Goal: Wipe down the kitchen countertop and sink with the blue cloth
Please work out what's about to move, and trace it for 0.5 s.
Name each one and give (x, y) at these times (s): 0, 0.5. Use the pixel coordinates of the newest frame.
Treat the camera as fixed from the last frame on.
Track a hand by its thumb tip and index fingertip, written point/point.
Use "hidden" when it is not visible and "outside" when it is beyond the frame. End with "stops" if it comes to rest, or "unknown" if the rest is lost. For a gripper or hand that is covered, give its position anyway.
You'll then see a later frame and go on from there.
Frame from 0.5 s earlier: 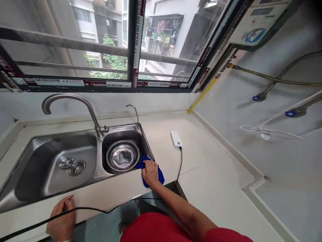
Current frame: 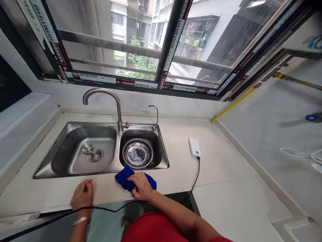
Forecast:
blue cloth: (135, 181) (129, 185)
right hand: (135, 191)/(127, 179) (125, 192)/(118, 184)

